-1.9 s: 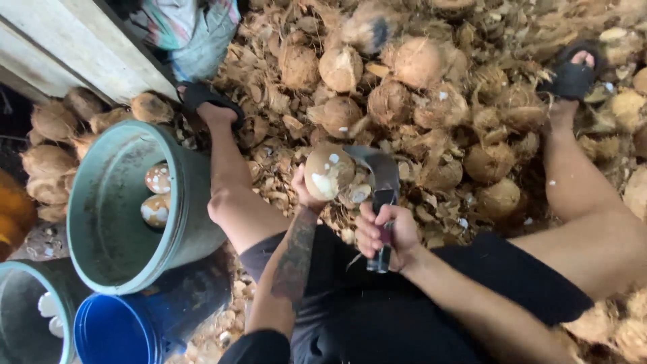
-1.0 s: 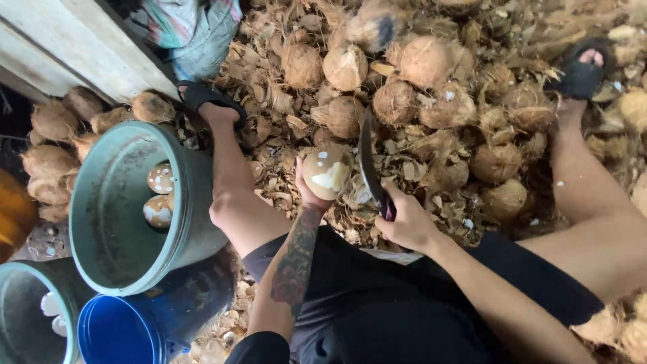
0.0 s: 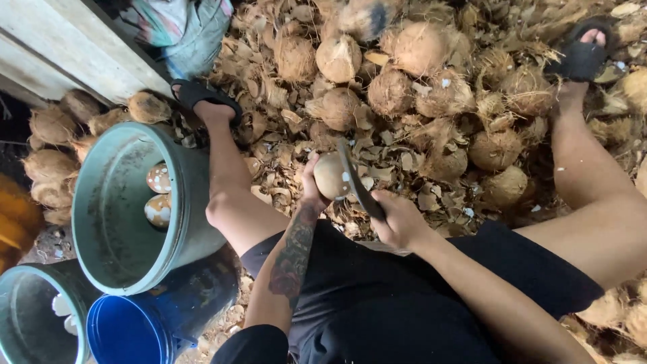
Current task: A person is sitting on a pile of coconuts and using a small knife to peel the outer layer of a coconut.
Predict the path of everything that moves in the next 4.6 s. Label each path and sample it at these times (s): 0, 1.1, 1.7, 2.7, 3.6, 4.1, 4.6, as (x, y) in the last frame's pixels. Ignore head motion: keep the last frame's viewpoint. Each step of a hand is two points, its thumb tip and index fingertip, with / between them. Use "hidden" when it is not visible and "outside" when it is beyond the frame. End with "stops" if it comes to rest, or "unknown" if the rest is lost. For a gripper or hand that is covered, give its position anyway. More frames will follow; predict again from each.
partly peeled coconut: (334, 176) (350, 179) (354, 183) (351, 190) (352, 186) (352, 183) (349, 181)
curved dark knife: (362, 190) (374, 193) (413, 153) (421, 167) (407, 171) (373, 192) (372, 178)
left hand: (312, 154)/(332, 156) (329, 164)/(347, 163) (336, 169)/(350, 155) (330, 174)/(355, 156) (346, 180)/(348, 155) (353, 182)/(344, 160) (359, 179)/(343, 156)
right hand: (372, 218)/(376, 219) (367, 205)/(382, 197) (405, 159)/(408, 178) (412, 155)/(416, 176) (394, 160)/(402, 188) (361, 197)/(384, 210) (368, 184)/(384, 191)

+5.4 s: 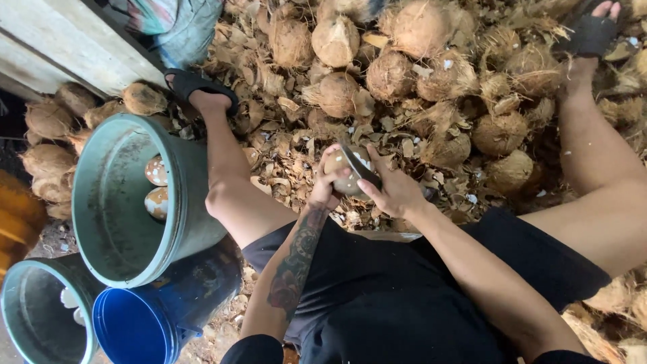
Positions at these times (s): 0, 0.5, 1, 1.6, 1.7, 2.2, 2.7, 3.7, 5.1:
partly peeled coconut: (348, 170) (353, 171) (353, 177) (354, 174) (356, 172) (355, 179) (348, 176) (365, 184) (350, 164)
curved dark knife: (370, 177) (372, 165) (428, 151) (370, 178) (370, 172) (434, 146) (366, 188) (416, 156) (371, 169)
left hand: (350, 171)/(340, 144) (361, 170)/(345, 144) (335, 174)/(346, 139) (364, 175)/(348, 146) (365, 173)/(348, 146) (358, 191)/(349, 143) (346, 180)/(339, 150) (370, 194)/(362, 149) (371, 184)/(344, 144)
right hand: (356, 178)/(369, 150) (353, 168)/(366, 150) (417, 134)/(422, 141) (357, 178)/(366, 152) (354, 174)/(367, 152) (417, 136)/(426, 159) (353, 193)/(359, 160) (405, 142)/(405, 151) (357, 165)/(367, 156)

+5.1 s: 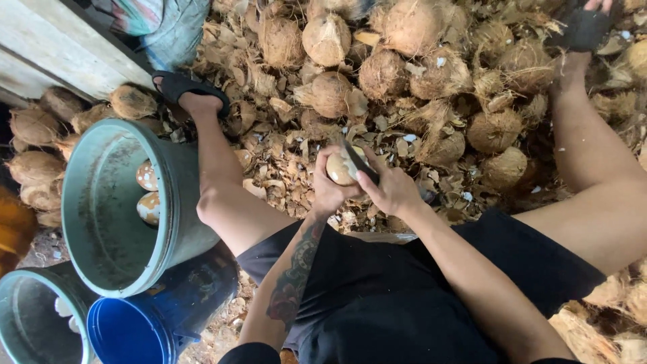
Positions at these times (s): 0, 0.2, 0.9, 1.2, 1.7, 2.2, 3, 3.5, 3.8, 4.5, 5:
curved dark knife: (368, 172) (400, 157) (411, 154) (363, 189) (385, 153) (370, 167) (374, 166) (371, 186) (384, 170) (368, 186) (378, 183)
left hand: (368, 187)/(340, 148) (371, 193)/(341, 148) (364, 189)/(330, 148) (361, 181)/(327, 146) (367, 185)/(332, 146) (367, 186)/(333, 149) (350, 185)/(331, 146) (336, 165)/(335, 148) (339, 174)/(341, 146) (315, 159)/(336, 151) (322, 160)/(341, 150)
right hand: (353, 169)/(364, 159) (401, 138)/(397, 174) (397, 146)/(398, 147) (348, 192)/(356, 155) (375, 160)/(383, 142) (359, 167)/(366, 157) (365, 164)/(370, 161) (356, 190)/(364, 163) (367, 167)/(371, 163) (358, 194)/(376, 198) (367, 189)/(383, 198)

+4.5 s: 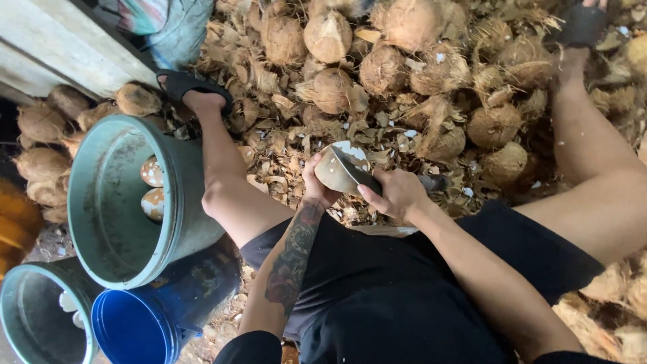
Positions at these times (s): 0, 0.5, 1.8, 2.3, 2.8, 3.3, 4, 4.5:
partly peeled coconut: (342, 167) (346, 169) (346, 170) (348, 179) (342, 167) (340, 170) (342, 183) (330, 185)
curved dark knife: (369, 181) (378, 178) (376, 179) (397, 159) (371, 173) (370, 184) (373, 192) (377, 146)
left hand: (316, 154)/(337, 147) (323, 155)/(342, 146) (325, 155)/(338, 147) (333, 169)/(350, 147) (338, 165)/(338, 142) (310, 155)/(337, 149) (323, 156)/(349, 165) (323, 160)/(348, 167)
right hand: (359, 189)/(377, 193) (367, 183)/(384, 194) (366, 183)/(389, 195) (381, 148)/(396, 176) (359, 174)/(379, 192) (360, 193)/(381, 198) (368, 205)/(375, 186) (374, 162)/(385, 170)

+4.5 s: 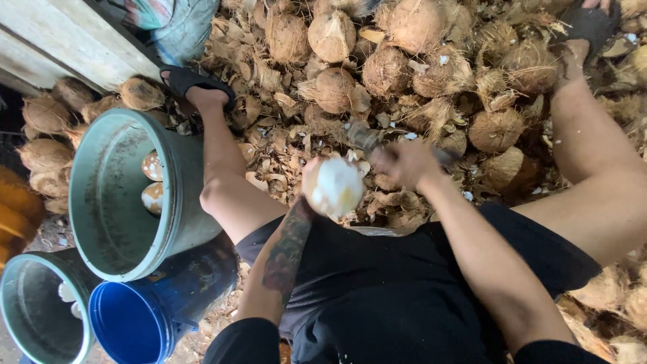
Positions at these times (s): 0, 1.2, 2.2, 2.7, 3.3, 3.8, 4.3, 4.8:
partly peeled coconut: (334, 187) (340, 173) (347, 165) (344, 174) (349, 194) (353, 173) (347, 182) (354, 180)
curved dark knife: (382, 150) (380, 185) (371, 180) (405, 161) (422, 151) (372, 185) (433, 143) (377, 189)
left hand: (327, 162)/(352, 170) (308, 150)/(344, 150) (321, 146)/(345, 144) (316, 154)/(344, 148) (322, 156)/(348, 154) (328, 154)/(347, 153) (320, 169)/(348, 154) (330, 155)/(354, 156)
right hand: (379, 165)/(389, 174) (374, 196)/(388, 199) (357, 190)/(380, 188) (393, 161)/(413, 187) (403, 148)/(416, 174) (359, 193)/(381, 198) (415, 143)/(425, 172) (366, 201)/(386, 199)

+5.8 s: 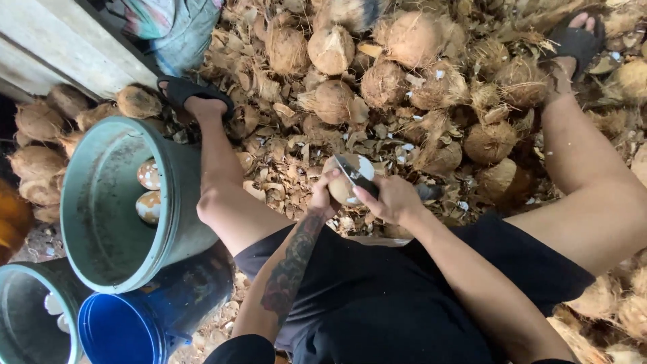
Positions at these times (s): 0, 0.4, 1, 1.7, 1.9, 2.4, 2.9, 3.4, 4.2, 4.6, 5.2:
partly peeled coconut: (351, 179) (348, 194) (356, 181) (356, 186) (354, 182) (349, 194) (350, 181) (352, 180) (355, 182) (349, 188) (356, 185)
curved dark knife: (368, 186) (424, 155) (374, 184) (377, 183) (372, 190) (437, 165) (366, 190) (372, 178) (371, 186) (442, 157) (381, 186)
left hand: (339, 170)/(349, 163) (330, 189)/(348, 156) (348, 177)/(348, 156) (355, 180)/(339, 155) (351, 185)/(347, 151) (340, 201)/(346, 149) (348, 183)/(342, 151) (360, 184)/(349, 155) (365, 186)/(354, 154) (330, 194)/(347, 145) (357, 192)/(350, 157)
right hand: (352, 195)/(371, 205) (404, 152)/(415, 174) (361, 191)/(382, 201) (366, 187)/(385, 201) (359, 200)/(382, 209) (415, 155)/(420, 163) (353, 199)/(379, 210) (367, 178)/(386, 193) (360, 191)/(383, 204) (417, 155)/(434, 185) (374, 183)/(392, 192)

